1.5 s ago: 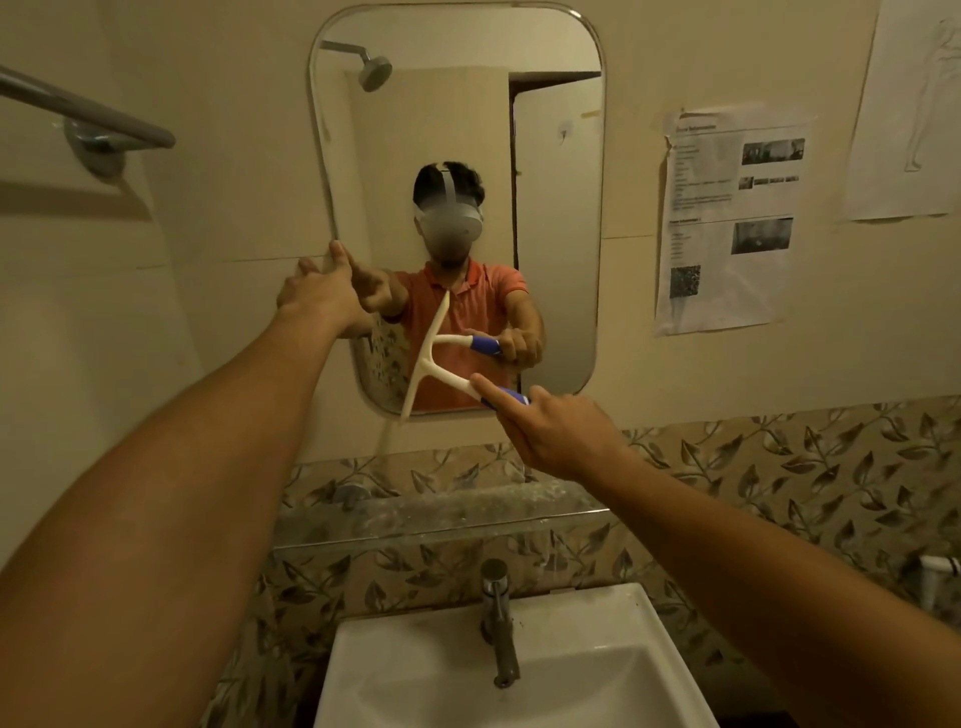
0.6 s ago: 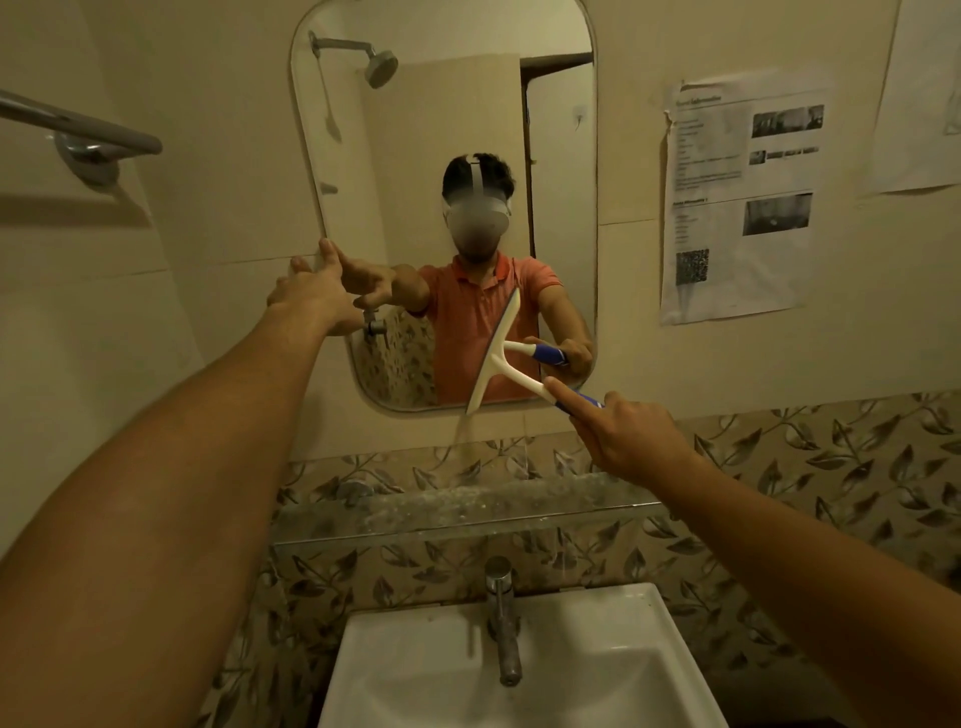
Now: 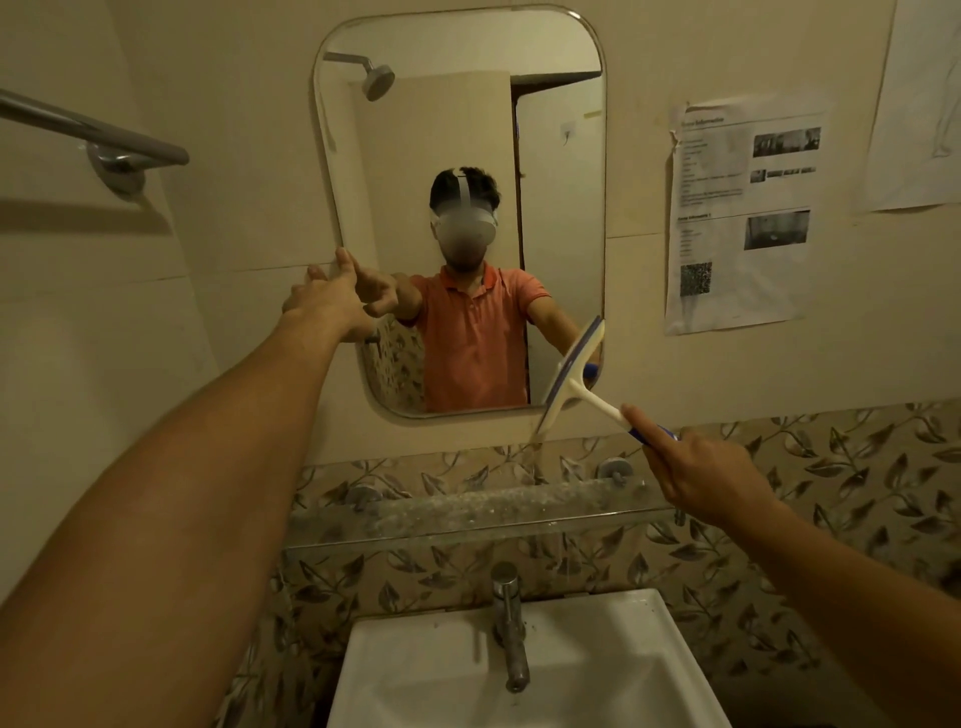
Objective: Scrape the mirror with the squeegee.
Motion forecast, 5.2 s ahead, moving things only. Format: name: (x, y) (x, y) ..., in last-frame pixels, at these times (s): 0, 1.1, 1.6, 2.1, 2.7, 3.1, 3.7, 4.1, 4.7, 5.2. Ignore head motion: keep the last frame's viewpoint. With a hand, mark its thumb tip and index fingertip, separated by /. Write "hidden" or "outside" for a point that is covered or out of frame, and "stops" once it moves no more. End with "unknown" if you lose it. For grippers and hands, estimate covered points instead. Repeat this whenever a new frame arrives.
white squeegee with blue handle: (596, 401) (412, 349) (507, 377) (582, 398) (637, 402) (515, 259) (419, 163) (446, 240) (491, 333) (496, 347)
left hand: (360, 329)/(341, 248) (330, 310)/(339, 241) (334, 311)/(337, 242) (333, 315)/(342, 245) (336, 319)/(344, 248) (337, 317)/(343, 246) (344, 307)/(337, 242) (326, 309)/(338, 245) stops
right hand: (648, 457)/(635, 402) (458, 374)/(451, 332) (553, 405)/(550, 364) (625, 434)/(628, 404) (681, 443)/(693, 432) (546, 318)/(563, 288) (433, 217)/(460, 195) (465, 302)/(488, 282) (508, 396)/(531, 369) (513, 410)/(533, 388)

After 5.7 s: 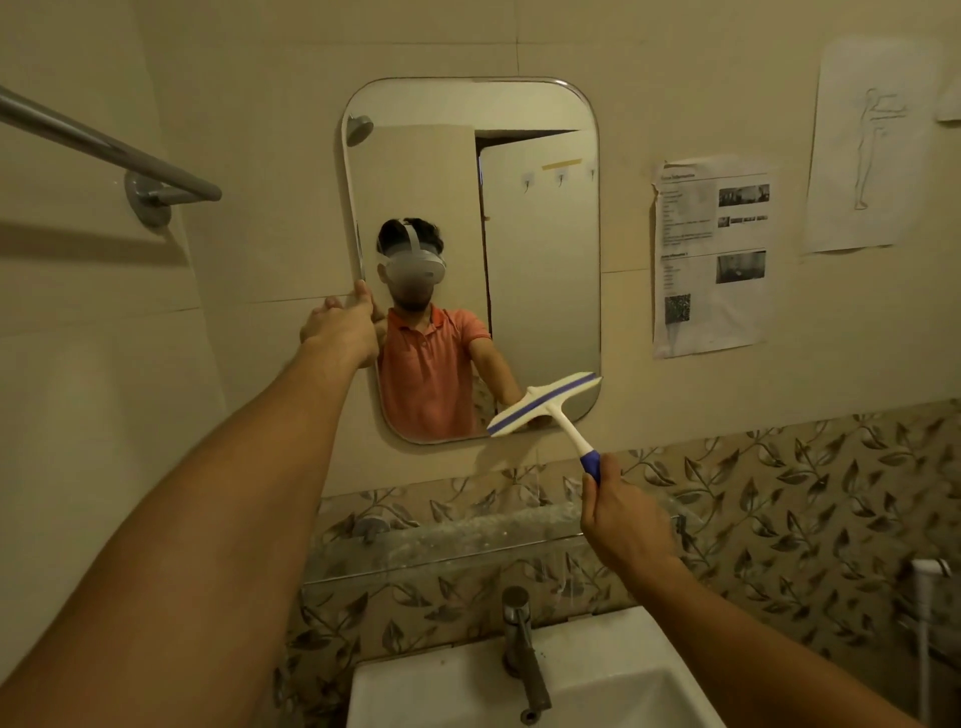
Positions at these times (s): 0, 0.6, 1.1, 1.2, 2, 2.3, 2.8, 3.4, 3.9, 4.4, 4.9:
white squeegee with blue handle: (568, 426) (609, 330) (498, 324) (497, 332) (543, 404) (557, 421) (571, 434) (624, 424) (609, 233) (599, 287) (604, 428)
right hand: (586, 478)/(597, 465) (619, 382)/(627, 388) (527, 373)/(542, 355) (527, 384)/(542, 363) (576, 453)/(587, 436) (593, 468)/(604, 451) (604, 481)/(614, 464) (655, 481)/(667, 479) (603, 278)/(616, 283) (597, 330)/(614, 334) (609, 474)/(620, 481)

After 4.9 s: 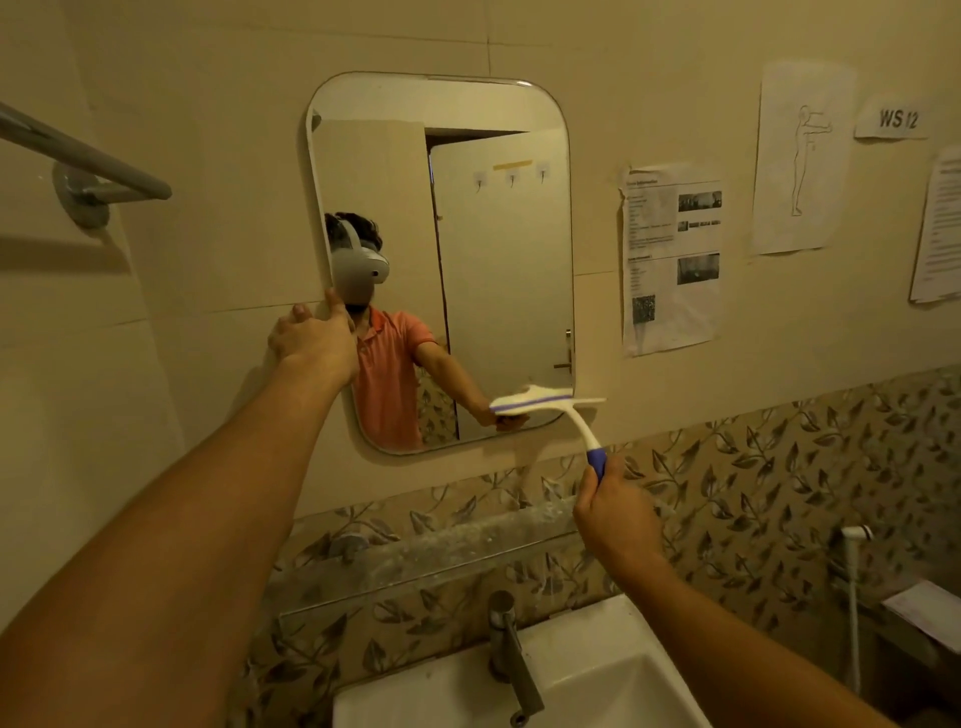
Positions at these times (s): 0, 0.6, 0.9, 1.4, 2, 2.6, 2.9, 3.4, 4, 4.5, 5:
white squeegee with blue handle: (583, 426) (525, 224) (493, 147) (488, 232) (494, 357) (504, 423) (510, 442) (522, 481) (508, 413) (483, 476) (586, 412)
right hand: (590, 471)/(600, 477) (522, 274)/(544, 229) (486, 202)/(507, 135) (491, 294)/(514, 234) (503, 427)/(519, 366) (515, 487)/(532, 432) (518, 502)/(539, 449) (533, 519)/(539, 474) (516, 466)/(538, 416) (482, 523)/(504, 477) (574, 445)/(599, 426)

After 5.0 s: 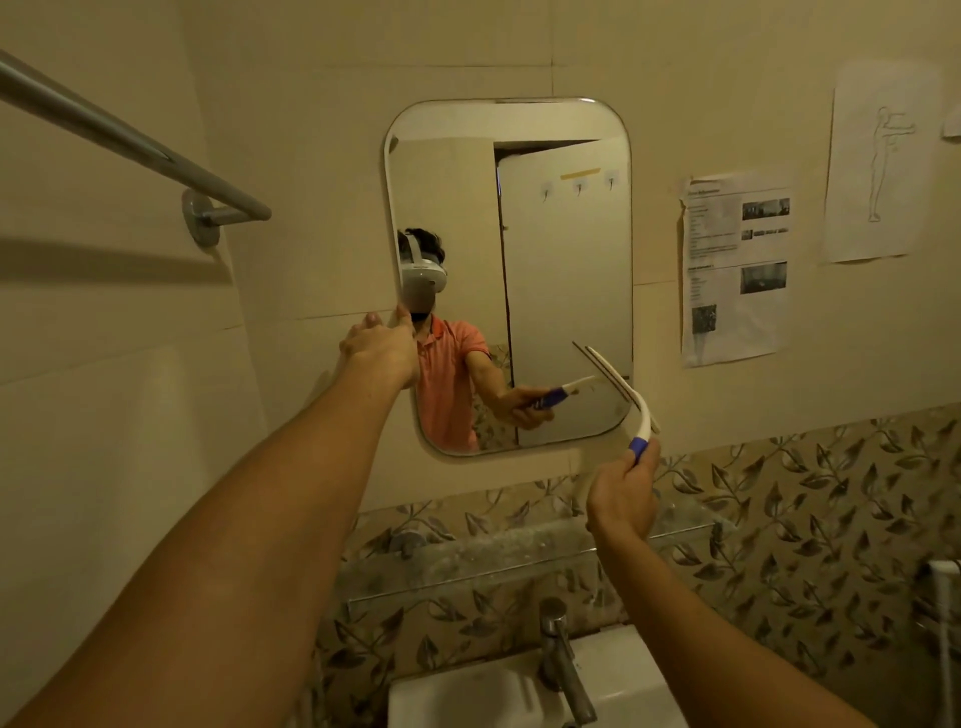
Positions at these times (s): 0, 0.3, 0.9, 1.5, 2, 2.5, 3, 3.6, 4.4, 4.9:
white squeegee with blue handle: (644, 420) (614, 420) (489, 477) (482, 490) (537, 270) (470, 114) (469, 155) (486, 222) (436, 119) (479, 189)
right hand: (632, 452)/(658, 435) (596, 450)/(627, 431) (471, 517)/(506, 487) (482, 527)/(506, 497) (531, 324)/(553, 290) (465, 164)/(486, 100) (466, 228)/(480, 153) (492, 271)/(499, 215) (459, 174)/(448, 107) (495, 256)/(502, 187)

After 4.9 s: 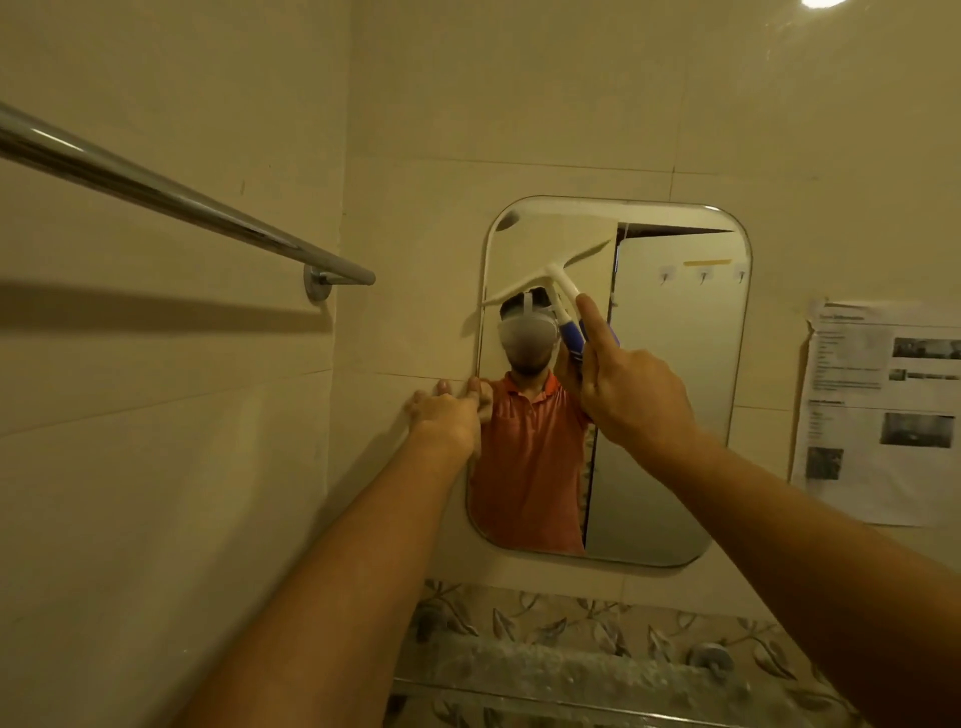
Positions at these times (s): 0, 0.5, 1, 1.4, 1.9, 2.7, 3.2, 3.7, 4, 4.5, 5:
white squeegee with blue handle: (571, 290) (586, 258) (552, 226) (596, 326) (542, 205) (608, 285) (578, 210) (624, 324) (623, 249) (595, 211) (625, 332)
right hand: (575, 357)/(595, 291) (593, 304)/(606, 252) (571, 280)/(569, 220) (605, 384)/(621, 325) (551, 238)/(551, 189) (619, 326)/(628, 276) (586, 253)/(593, 200) (628, 372)/(646, 319) (629, 284)/(637, 234) (599, 250)/(607, 191) (622, 371)/(637, 321)

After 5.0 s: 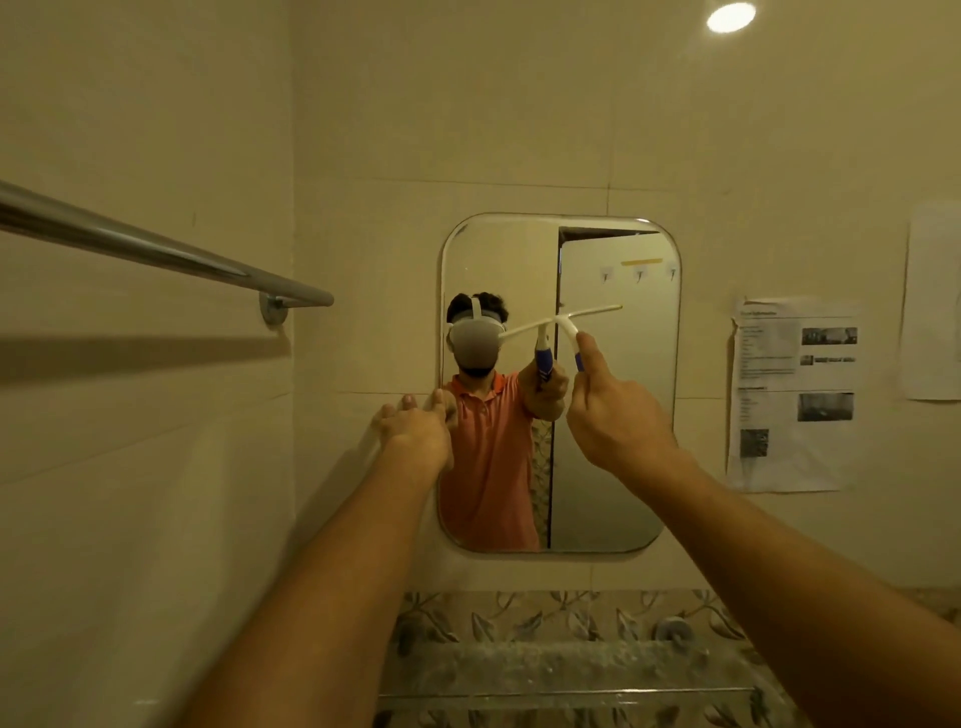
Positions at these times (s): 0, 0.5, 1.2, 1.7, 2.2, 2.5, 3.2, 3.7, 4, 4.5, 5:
white squeegee with blue handle: (575, 336) (500, 236) (503, 370) (661, 236) (657, 226) (638, 289) (631, 219) (604, 227) (599, 238) (591, 320) (681, 237)
right hand: (576, 372)/(585, 325) (510, 278)/(508, 214) (517, 427)/(523, 365) (662, 261)/(682, 229) (640, 271)/(674, 219) (619, 327)/(653, 283) (628, 245)/(643, 198) (598, 278)/(622, 221) (584, 294)/(616, 239) (577, 370)/(609, 322) (675, 261)/(695, 230)

